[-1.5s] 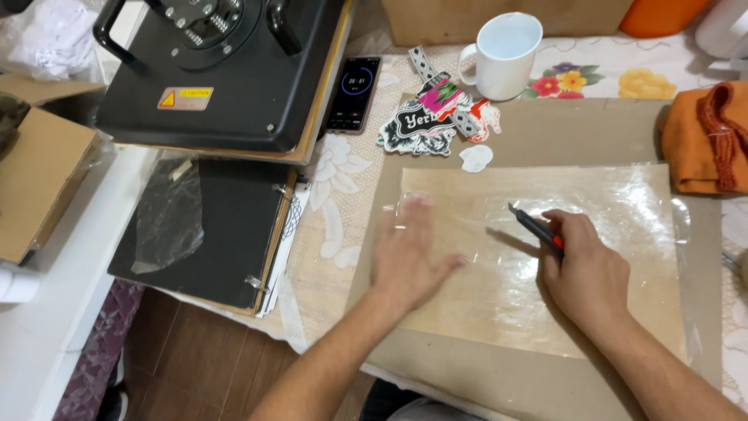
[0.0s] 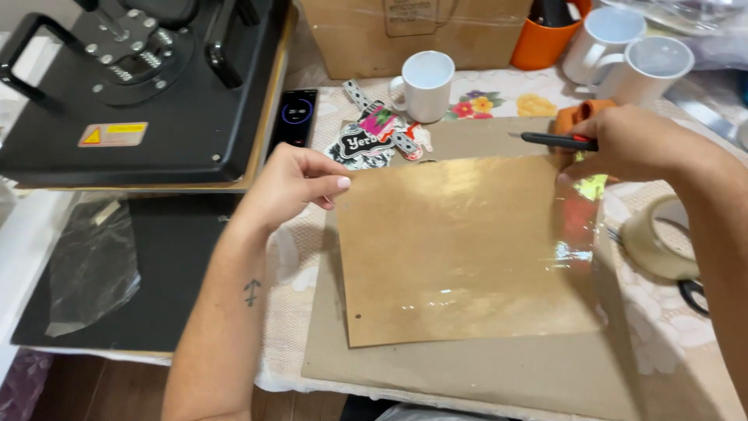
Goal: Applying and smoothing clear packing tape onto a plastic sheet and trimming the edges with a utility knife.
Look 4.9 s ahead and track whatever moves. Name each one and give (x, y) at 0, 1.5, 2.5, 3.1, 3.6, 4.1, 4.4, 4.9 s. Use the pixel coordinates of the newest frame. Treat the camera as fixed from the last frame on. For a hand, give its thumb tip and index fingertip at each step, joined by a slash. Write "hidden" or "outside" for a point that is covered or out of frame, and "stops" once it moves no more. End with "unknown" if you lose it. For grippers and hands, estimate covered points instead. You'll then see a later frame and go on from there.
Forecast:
brown glossy sheet: (467, 251) (467, 240) (481, 286) stops
black and red utility knife: (561, 141) (598, 335) (560, 396) (549, 401) (554, 402) (576, 399) (696, 274) (650, 319)
small white-backed sticker: (420, 168) (420, 168) (437, 335) (433, 308) (418, 241) (365, 137) stops
roll of clear packing tape: (666, 237) (666, 237) (666, 237) (666, 237) (666, 237) (666, 237) (666, 237) (612, 239)
left hand: (348, 185)/(352, 177) (327, 215)/(363, 217) (428, 371)/(425, 340) (417, 312)/(429, 297) (399, 246)/(400, 221) (415, 212)/(412, 176) (462, 341)/(479, 269) (521, 216)/(546, 187)
right hand: (563, 183)/(572, 175) (636, 309)/(610, 298) (585, 384)/(567, 365) (579, 396)/(559, 369) (568, 416)/(549, 367) (588, 403)/(579, 350) (683, 287)/(692, 253) (613, 298)/(630, 272)

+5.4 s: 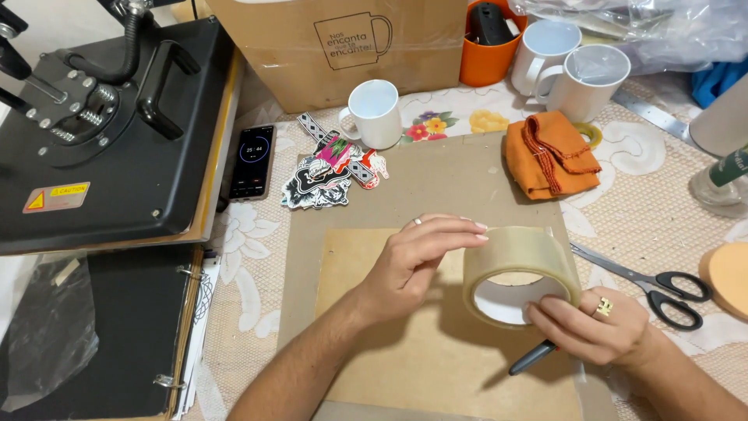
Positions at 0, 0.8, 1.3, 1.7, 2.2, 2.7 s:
black and red utility knife: (538, 353) (569, 365) (531, 354) (538, 338) (531, 320) (528, 315)
roll of clear packing tape: (521, 276) (519, 278) (488, 308) (499, 289) (488, 293) (498, 293)
left hand: (436, 254)/(484, 246) (464, 243)/(467, 247) (454, 253)/(455, 260) (363, 239)/(363, 242) (334, 253)/(335, 256) (303, 259)/(304, 264)
right hand: (562, 303)/(535, 308) (539, 332)/(537, 304) (515, 317)/(521, 304) (516, 340)/(527, 283) (513, 329)/(516, 279) (520, 328)/(511, 262)

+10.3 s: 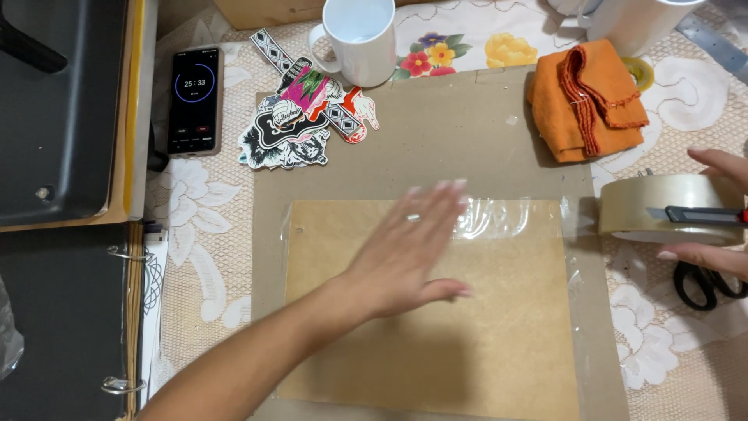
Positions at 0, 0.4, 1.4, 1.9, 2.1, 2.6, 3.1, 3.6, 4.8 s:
black and red utility knife: (710, 218) (720, 218) (620, 268) (584, 253) (629, 323) outside hidden hidden (686, 302)
roll of clear packing tape: (668, 210) (672, 209) (665, 217) (665, 217) (665, 217) (674, 203) outside outside (630, 312)
left hand: (469, 295)/(463, 200) (530, 289)/(528, 200) (532, 303)/(563, 234) (529, 303)/(560, 237) (528, 303)/(560, 239) (532, 298)/(563, 234) (573, 200)/(597, 208) (586, 256)/(616, 263) (412, 278)/(406, 282)

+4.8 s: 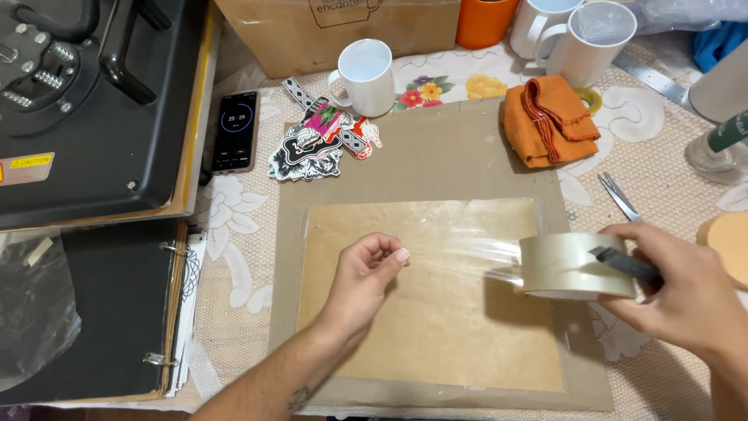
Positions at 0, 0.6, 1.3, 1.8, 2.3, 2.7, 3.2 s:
brown glossy sheet: (428, 292) (428, 292) (428, 292) (496, 244) (491, 243) (507, 243) (516, 247)
black and red utility knife: (631, 265) (651, 275) (625, 277) (723, 265) (737, 253) outside (695, 280)
roll of clear packing tape: (577, 265) (582, 264) (575, 278) (622, 248) (650, 242) (681, 253) outside
left hand: (407, 254)/(402, 256) (372, 255)/(369, 256) (306, 259)/(307, 262) (227, 260)/(224, 257) (292, 277)/(272, 256) (404, 249)/(385, 233) (437, 280)/(420, 250)
right hand: (607, 291)/(602, 243) (612, 286)/(603, 237) (629, 298)/(603, 239) (670, 255)/(663, 216) (679, 231)/(686, 209) (723, 228)/(722, 219) (728, 236)/(747, 202)

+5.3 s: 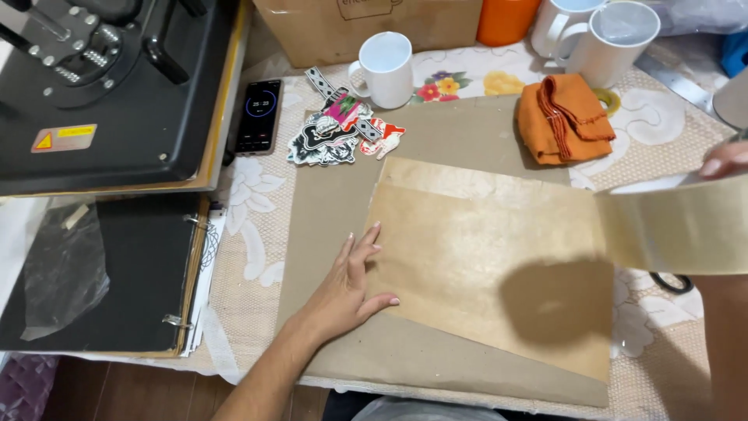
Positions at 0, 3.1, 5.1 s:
brown glossy sheet: (485, 260) (431, 271) (431, 271)
roll of clear packing tape: (684, 225) (616, 225) hidden
left hand: (398, 301)/(379, 256) (317, 238)/(314, 240) (315, 239)/(315, 238)
right hand: (737, 216)/(740, 168) (628, 221)/(605, 207) unknown

